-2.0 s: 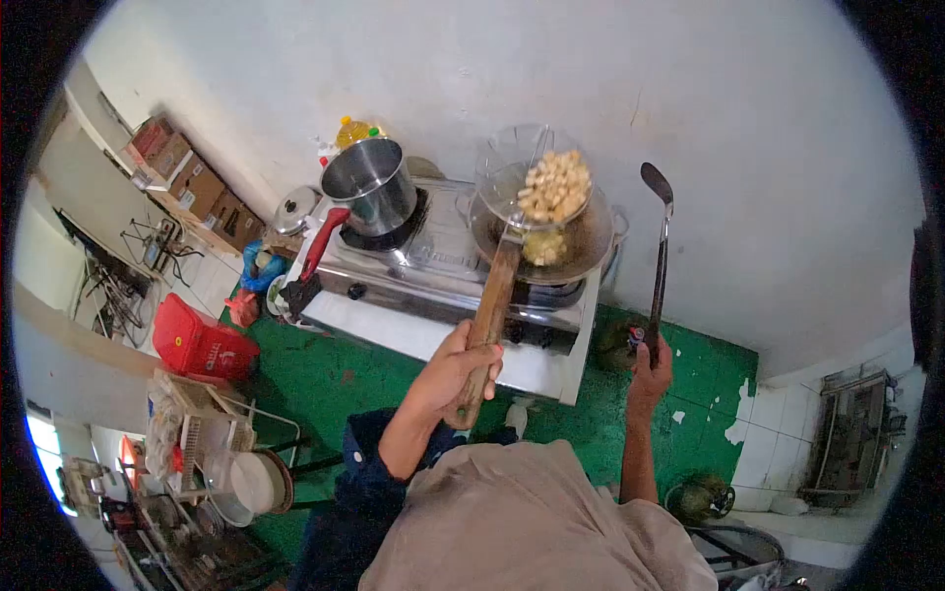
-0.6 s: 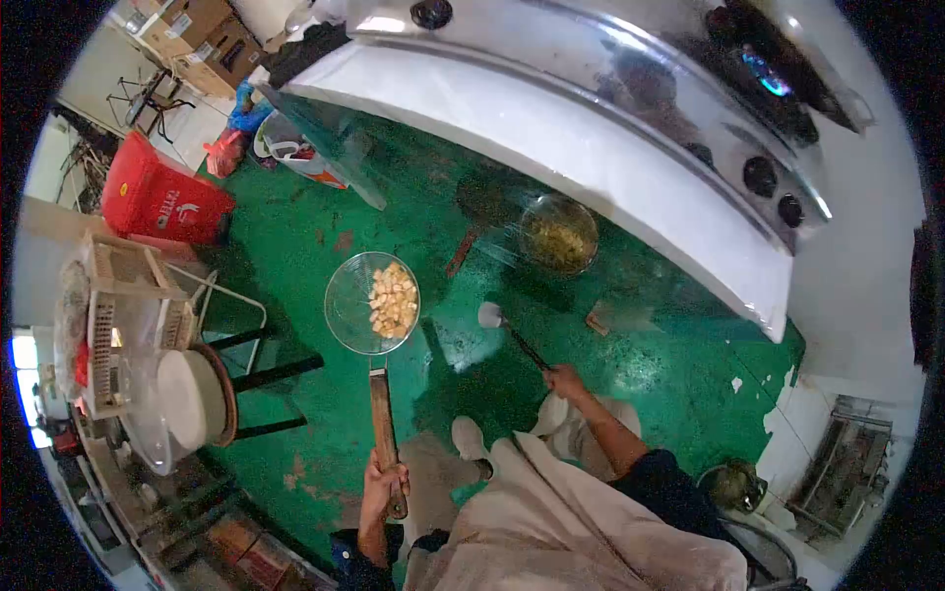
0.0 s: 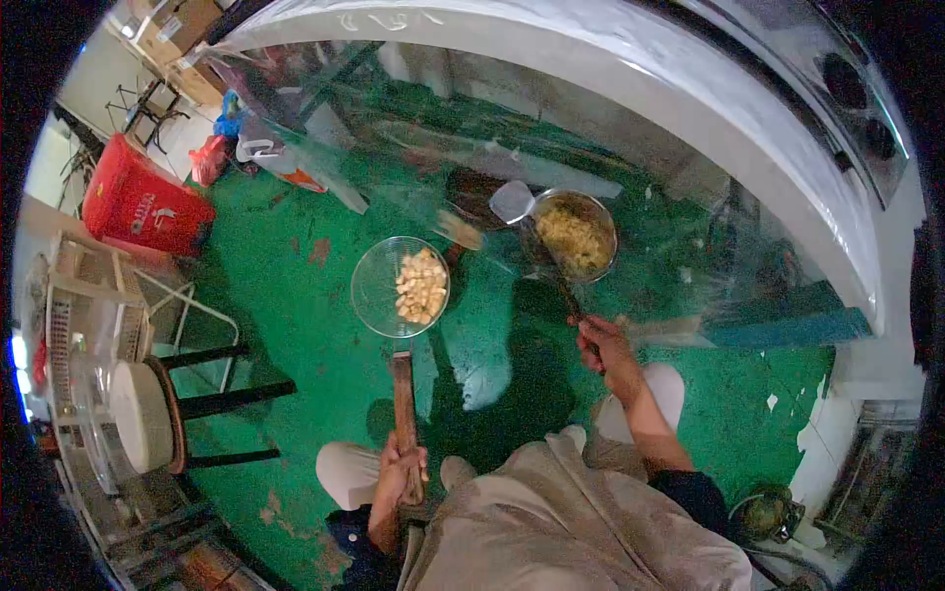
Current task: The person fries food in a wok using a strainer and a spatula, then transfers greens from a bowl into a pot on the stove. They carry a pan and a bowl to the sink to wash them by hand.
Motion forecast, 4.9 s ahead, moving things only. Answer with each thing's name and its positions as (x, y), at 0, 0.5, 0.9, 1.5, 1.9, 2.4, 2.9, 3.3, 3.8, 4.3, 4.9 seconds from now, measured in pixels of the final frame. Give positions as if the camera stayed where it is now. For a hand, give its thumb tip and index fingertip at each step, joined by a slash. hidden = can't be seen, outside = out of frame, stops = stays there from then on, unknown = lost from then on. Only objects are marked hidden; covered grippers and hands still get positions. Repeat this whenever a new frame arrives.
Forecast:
wire strainer with wooden handle: (402, 346) (472, 291) (524, 267) (525, 271) (488, 265) (390, 408) hidden hidden hidden hidden hidden
metal spatula with dark handle: (549, 263) (526, 267) (561, 260) (564, 267) (555, 262) (535, 335) (763, 564) hidden hidden hidden hidden
larger batch of fried food cubes: (421, 287) (503, 254) (578, 220) (610, 243) (610, 243) hidden hidden hidden hidden hidden hidden
left hand: (421, 451)/(409, 438) (463, 392)/(457, 379) (509, 337)/(499, 317) (499, 336)/(498, 319) (490, 374)/(479, 359) (448, 499)/(434, 493) unknown
right hand: (583, 325)/(574, 323) (561, 331)/(549, 327) (586, 323)/(575, 321) (582, 325)/(575, 324) (581, 323)/(569, 318) (553, 380)/(554, 393) unknown

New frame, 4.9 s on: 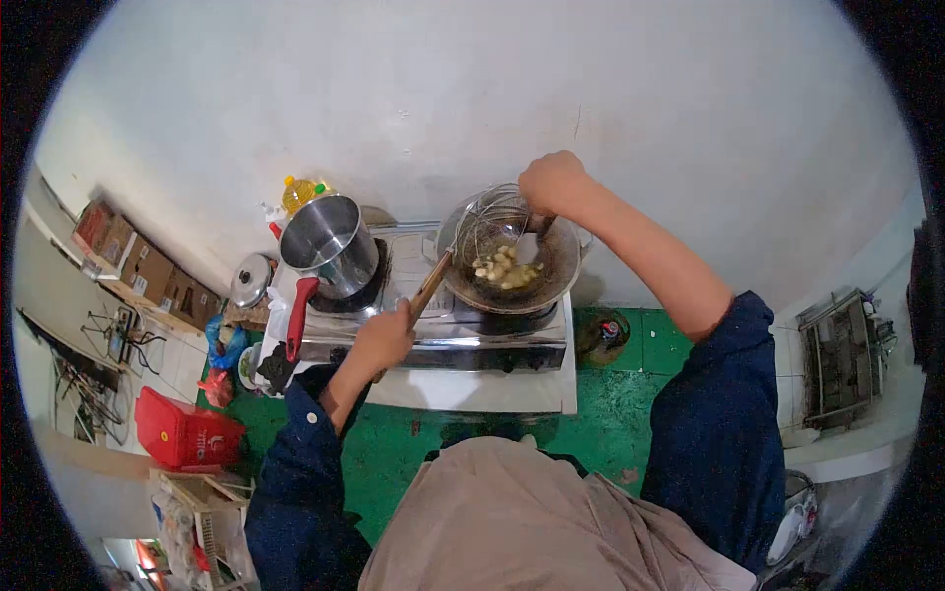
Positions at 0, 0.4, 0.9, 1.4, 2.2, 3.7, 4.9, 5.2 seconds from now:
wire strainer with wooden handle: (452, 250) (466, 251) (462, 267) (459, 247) (461, 255) (456, 267) stops
metal spatula with dark handle: (542, 229) (553, 240) (545, 219) (580, 241) (568, 240) (541, 238) (562, 233) (568, 207)
smaller batch of fried food cubes: (506, 269) (510, 266) (509, 269) (506, 258) (509, 262) (504, 259) (499, 256) (507, 246)
right hand: (541, 200)/(542, 196) (556, 217)/(555, 214) (545, 196)/(536, 188) (586, 209)/(582, 209) (572, 219)/(569, 220) (531, 210)/(527, 203) (581, 206)/(586, 209) (616, 186)/(614, 189)

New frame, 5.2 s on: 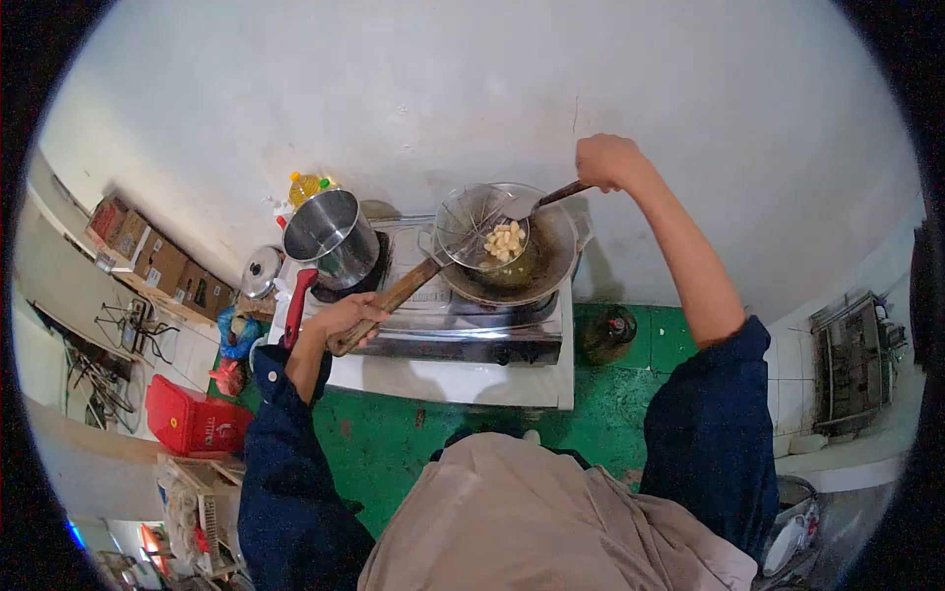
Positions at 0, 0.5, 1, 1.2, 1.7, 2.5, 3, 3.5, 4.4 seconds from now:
wire strainer with wooden handle: (442, 259) (424, 249) (428, 248) (426, 246) (439, 255) (430, 246) (429, 245) (437, 250) (425, 241)
metal spatula with dark handle: (552, 198) (573, 253) (538, 267) (545, 272) (552, 221) (551, 266) (548, 271) (569, 222) (539, 263)
smaller batch of fried food cubes: (505, 239) (481, 232) (482, 235) (484, 229) (495, 242) (487, 222) (487, 220) (488, 229) (479, 212)
right hand: (601, 176)/(600, 179) (607, 226)/(613, 228) (571, 268)/(568, 262) (589, 274)/(582, 268) (600, 230)/(596, 226) (588, 280)/(583, 273) (590, 285)/(584, 275) (619, 228)/(613, 223) (569, 285)/(568, 276)

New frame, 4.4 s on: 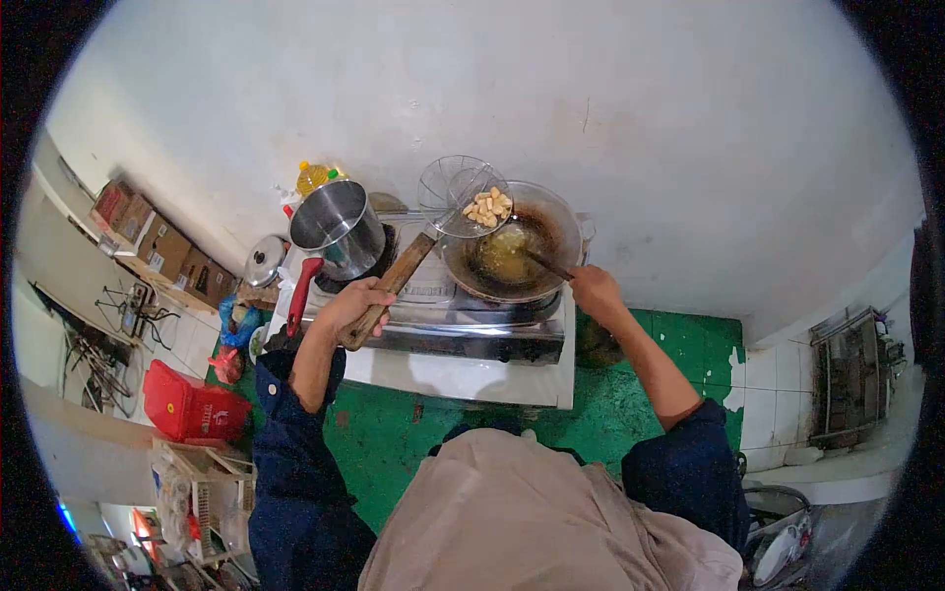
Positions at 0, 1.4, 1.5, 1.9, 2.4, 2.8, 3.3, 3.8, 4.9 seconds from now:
wire strainer with wooden handle: (433, 233) (443, 247) (435, 245) (431, 240) (430, 240) (432, 242) (447, 254) (447, 252) (447, 246)
metal spatula with dark handle: (543, 262) (565, 196) (575, 214) (546, 258) (528, 269) (575, 252) (546, 222) (540, 226) (550, 219)
smaller batch of fried food cubes: (487, 207) (496, 221) (489, 218) (485, 211) (482, 211) (483, 215) (501, 230) (502, 222) (505, 215)
left hand: (393, 296)/(391, 293) (403, 311)/(403, 306) (400, 307)/(399, 304) (397, 306)/(393, 303) (398, 304)/(395, 302) (402, 306)/(398, 302) (417, 322)/(416, 315) (419, 332)/(416, 323) (418, 324)/(411, 319)
right hand: (573, 284)/(572, 275) (604, 229)/(603, 219) (607, 239)/(607, 230) (579, 279)/(577, 270) (565, 284)/(564, 274) (621, 262)/(617, 257) (593, 255)/(583, 236) (583, 278)/(572, 254) (597, 282)/(583, 252)

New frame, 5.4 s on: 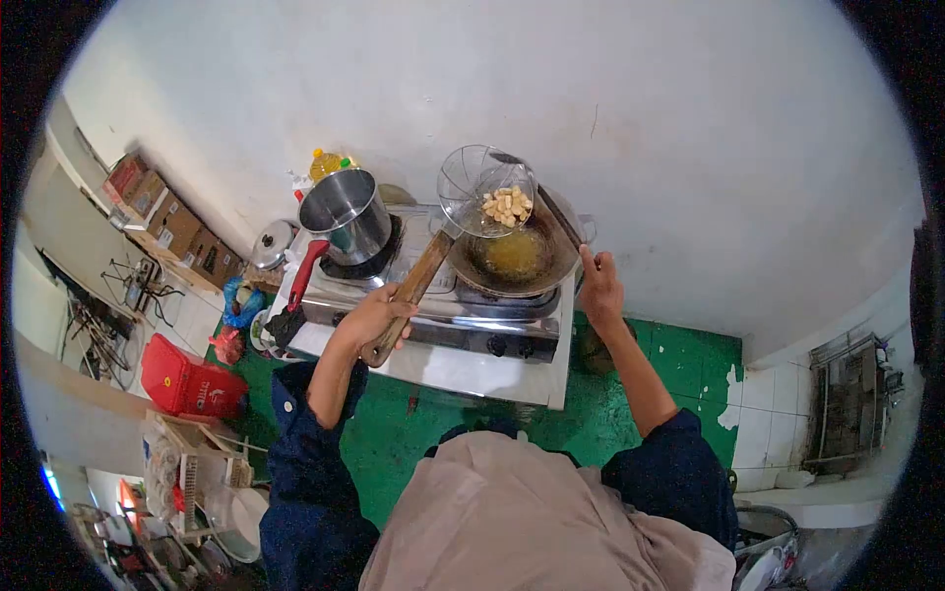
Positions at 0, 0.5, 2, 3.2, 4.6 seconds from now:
wire strainer with wooden handle: (450, 232) (452, 231) (472, 229) (480, 234) (503, 259)
metal spatula with dark handle: (552, 207) (554, 219) (600, 195) (616, 242) (614, 258)
smaller batch of fried food cubes: (506, 205) (509, 204) (523, 179) (524, 182) (538, 215)
left hand: (416, 307)/(409, 303) (418, 307)/(413, 302) (449, 325)/(444, 320) (467, 319)/(462, 316) (492, 334)/(486, 332)
right hand: (595, 275)/(583, 249) (593, 277)/(585, 251) (612, 278)/(622, 254) (616, 324)/(627, 303) (615, 334)/(627, 317)

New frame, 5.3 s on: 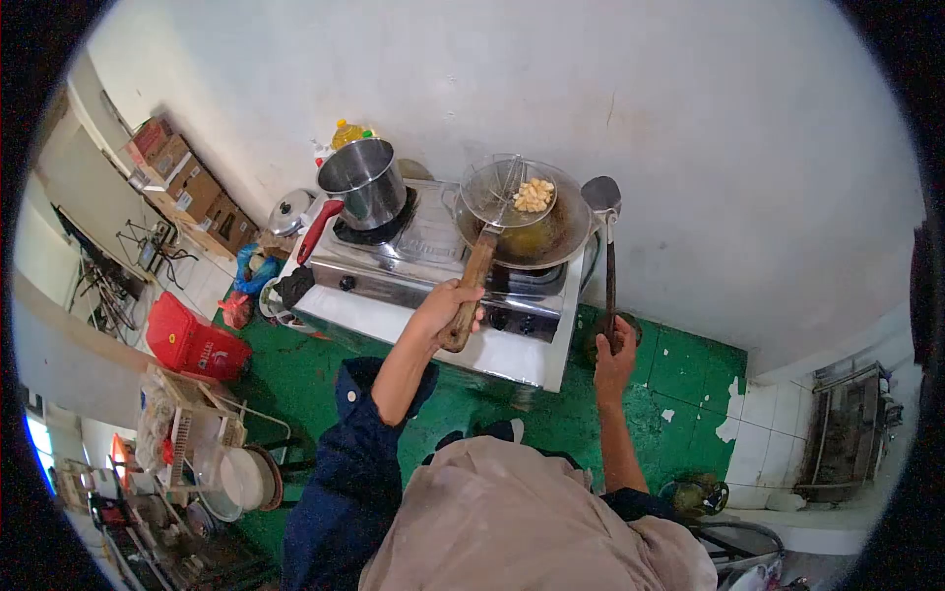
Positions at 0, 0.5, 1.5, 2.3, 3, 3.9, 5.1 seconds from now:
wire strainer with wooden handle: (492, 229) (302, 349) (364, 417) (431, 357) (441, 370) (403, 380) (365, 422)
metal spatula with dark handle: (610, 262) (543, 334) (448, 440) (458, 424) (463, 428) (450, 430) (521, 545)
smaller batch of fried food cubes: (533, 195) (389, 245) (367, 390) (447, 333) (467, 359) hidden hidden
left hand: (482, 290)/(478, 292) (283, 457)/(299, 443) (378, 443)/(379, 444) (428, 394)/(424, 391) (431, 408)/(428, 399) (416, 416)/(414, 415) (343, 507)/(343, 503)
right hand: (601, 338)/(615, 322) (536, 412)/(551, 393) (469, 467)/(471, 459) (474, 451)/(477, 444) (476, 451)/(479, 443) (466, 452)/(468, 444) (510, 583)/(519, 576)

